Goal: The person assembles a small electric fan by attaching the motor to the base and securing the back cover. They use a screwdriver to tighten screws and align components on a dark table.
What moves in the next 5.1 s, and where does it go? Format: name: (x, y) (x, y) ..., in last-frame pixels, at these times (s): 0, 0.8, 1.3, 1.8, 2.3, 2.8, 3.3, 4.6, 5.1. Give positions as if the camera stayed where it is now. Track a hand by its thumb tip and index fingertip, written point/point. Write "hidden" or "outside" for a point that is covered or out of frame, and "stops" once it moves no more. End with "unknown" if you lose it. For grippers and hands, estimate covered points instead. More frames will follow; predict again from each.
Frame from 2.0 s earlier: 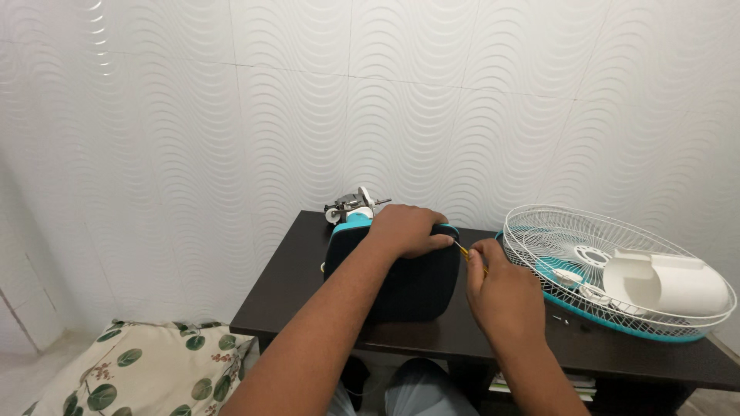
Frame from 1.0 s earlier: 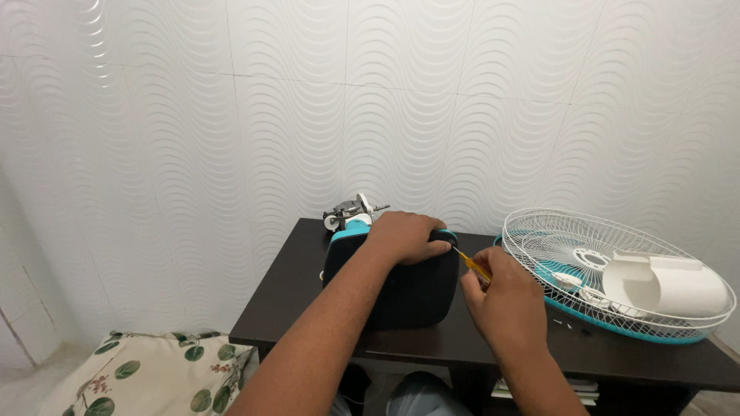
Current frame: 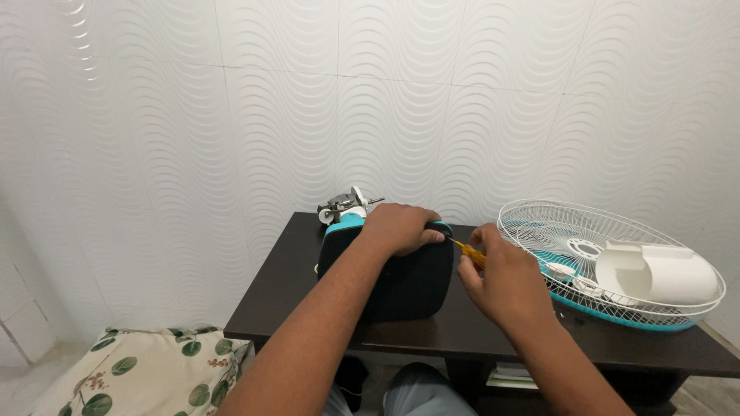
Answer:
yellow-handled screwdriver: (471, 252) (464, 247) (461, 249) (465, 249) (463, 242) (463, 241) (460, 240) (457, 240) (454, 240)
right hand: (464, 255)/(475, 242) (464, 258)/(470, 247) (459, 257)/(473, 250) (461, 255)/(473, 245) (461, 246)/(475, 241) (461, 243)/(471, 246) (461, 246)/(474, 250) (458, 247)/(470, 248) (457, 241)/(466, 243)

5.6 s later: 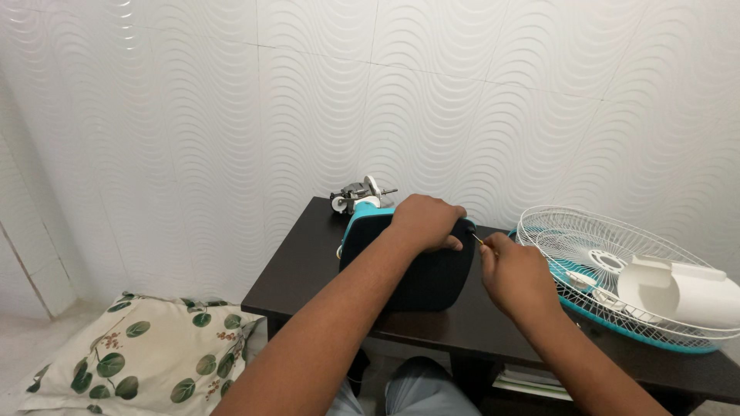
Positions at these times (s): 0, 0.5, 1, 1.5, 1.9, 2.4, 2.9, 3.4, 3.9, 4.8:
yellow-handled screwdriver: (482, 244) (491, 241) (481, 238) (487, 243) (481, 240) (482, 231) (486, 237) (482, 229) (481, 239) (502, 311)
left hand: (458, 250)/(458, 217) (459, 250)/(458, 219) (457, 249)/(459, 218) (460, 248)/(458, 218) (457, 250)/(453, 224) (460, 249)/(456, 222) (458, 248)/(453, 221) (458, 247)/(454, 219) (457, 246)/(451, 221) (445, 239)/(451, 199)
right hand: (483, 246)/(488, 247) (494, 248)/(497, 244) (488, 244)/(490, 245) (491, 246)/(494, 247) (486, 246)/(489, 250) (498, 251)/(490, 240) (485, 237)/(482, 244) (491, 251)/(489, 243) (481, 242)/(477, 249) (496, 311)/(500, 318)

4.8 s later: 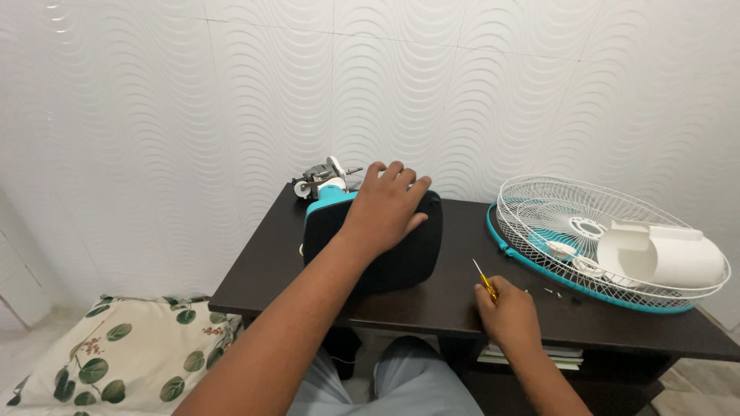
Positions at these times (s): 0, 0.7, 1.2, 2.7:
yellow-handled screwdriver: (488, 285) (544, 289) (534, 290) (538, 295)
teal and black fan base with motor: (372, 238) (385, 238) (390, 238) (368, 219)
left hand: (423, 218)/(426, 177) (351, 248)/(306, 230) (363, 256)/(331, 247) (332, 228)/(326, 230)
right hand: (482, 286)/(487, 293) (536, 297)/(543, 293) (527, 299)/(537, 294) (528, 296)/(535, 295)

